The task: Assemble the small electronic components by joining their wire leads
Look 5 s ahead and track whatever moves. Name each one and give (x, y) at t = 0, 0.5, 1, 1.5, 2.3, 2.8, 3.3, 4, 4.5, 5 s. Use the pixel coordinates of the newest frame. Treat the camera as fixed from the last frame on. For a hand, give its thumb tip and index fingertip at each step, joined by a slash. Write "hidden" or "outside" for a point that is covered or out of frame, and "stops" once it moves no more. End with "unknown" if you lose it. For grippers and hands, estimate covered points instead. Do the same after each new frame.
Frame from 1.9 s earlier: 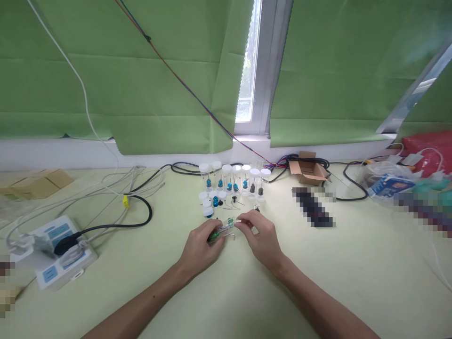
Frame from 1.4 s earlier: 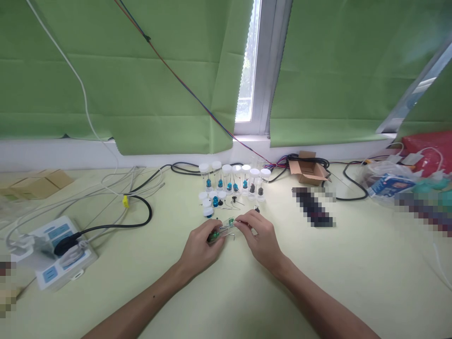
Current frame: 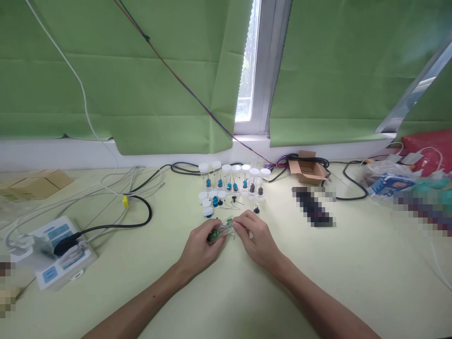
right hand: (236, 224)/(230, 227) (240, 223)/(231, 228) (239, 223)/(233, 227) (238, 224)/(233, 228) (230, 232)/(231, 219) (231, 231)/(232, 221) (230, 233)/(231, 222) (234, 231)/(234, 220) (240, 221)/(239, 215) (250, 213)/(247, 204)

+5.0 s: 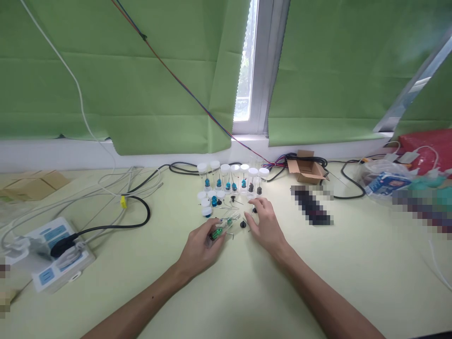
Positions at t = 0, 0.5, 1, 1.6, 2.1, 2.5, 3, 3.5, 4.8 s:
clear tube with white base holding green components: (223, 228) (223, 228) (222, 231) (236, 232) (243, 235) (243, 236) (234, 243) (233, 246) (237, 252)
white tube cap: (206, 212) (206, 212) (206, 212) (207, 212) (207, 219) (207, 218) (212, 220) (213, 223) (220, 225)
left hand: (223, 232)/(223, 226) (222, 233)/(222, 226) (225, 237)/(224, 221) (211, 219)/(212, 209) (211, 219)/(212, 217) (208, 216)/(211, 216) (208, 216)/(206, 220) (212, 220)/(211, 225) (221, 227)/(223, 227)
right hand: (248, 213)/(246, 204) (247, 220)/(241, 216) (230, 235)/(228, 224) (236, 220)/(239, 219) (236, 216)/(239, 218) (236, 215)/(240, 219) (224, 232)/(229, 231) (222, 239)/(225, 238) (226, 240)/(222, 221)

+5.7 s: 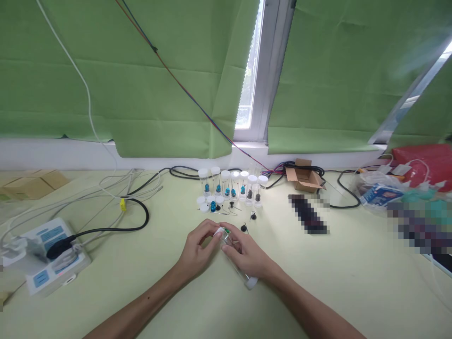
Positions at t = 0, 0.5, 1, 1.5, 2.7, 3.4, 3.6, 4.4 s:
left hand: (221, 234)/(225, 236) (224, 233)/(228, 230) (225, 233)/(230, 228) (224, 236)/(225, 236) (224, 235)/(231, 225) stops

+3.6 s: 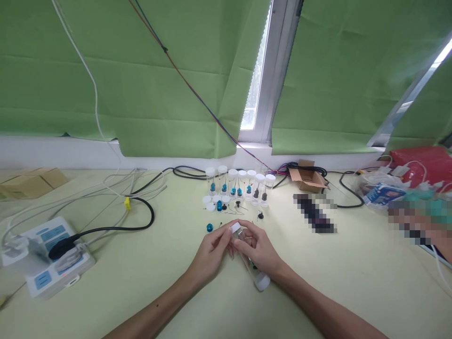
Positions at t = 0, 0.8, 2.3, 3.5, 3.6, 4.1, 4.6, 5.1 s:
clear tube with white base holding green components: (250, 258) (251, 258) (276, 213) (271, 199) stops
white tube cap: (236, 228) (236, 229) (279, 196) (275, 185) stops
left hand: (232, 231)/(239, 221) (228, 230)/(238, 220) (231, 232)/(240, 249) (238, 238)/(241, 258) (238, 238)/(241, 258) (239, 239)/(241, 259) stops
right hand: (234, 240)/(232, 226) (234, 241)/(231, 227) (272, 203)/(277, 202) (267, 211)/(269, 205) (268, 211)/(269, 206) (272, 213)/(269, 205) (281, 207)/(279, 201) (264, 205)/(272, 198)

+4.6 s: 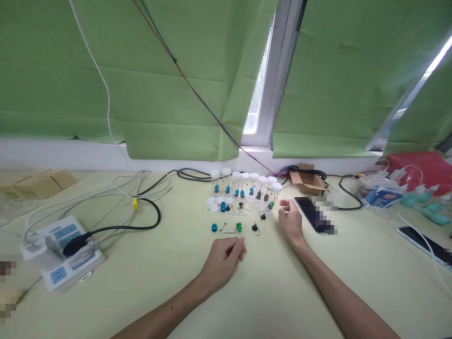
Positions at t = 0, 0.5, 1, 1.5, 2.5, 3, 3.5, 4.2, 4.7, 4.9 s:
left hand: (243, 239)/(245, 259) (244, 239)/(244, 261) (245, 240)/(245, 262) (245, 240)/(246, 262) (245, 242)/(246, 263) (245, 242)/(246, 263) (246, 242)/(245, 263) (247, 223)/(245, 239) (265, 170)/(262, 169) (267, 173)/(264, 169)
right hand: (283, 209)/(280, 203) (266, 206)/(274, 200) (267, 209)/(271, 209) (269, 209)/(275, 209) stops

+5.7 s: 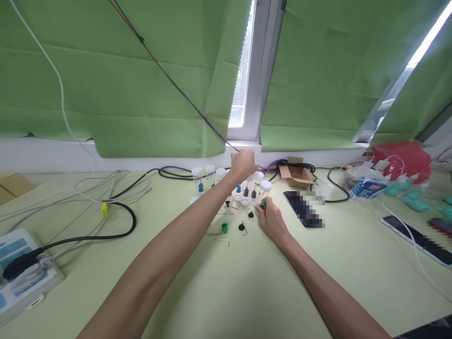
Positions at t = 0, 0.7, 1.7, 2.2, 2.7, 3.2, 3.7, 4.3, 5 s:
empty clear tube with white base: hidden hidden (214, 240) (200, 246) (200, 237) (198, 231) (191, 228) (186, 223) (187, 225)
left hand: (255, 164)/(252, 163) (255, 130)/(249, 138) (192, 237)/(202, 236) (188, 240)/(196, 233) (201, 238)/(197, 219) (201, 235)/(190, 216) (199, 231)/(184, 210) (195, 226)/(176, 208) (219, 257)/(225, 259)
right hand: (259, 207)/(261, 207) (255, 206)/(261, 206) (266, 203)/(265, 205) (246, 218)/(247, 224) (245, 221)/(246, 226) (241, 222)/(242, 228) (241, 230)/(241, 227) (242, 229)/(241, 228) (242, 221)/(241, 219)

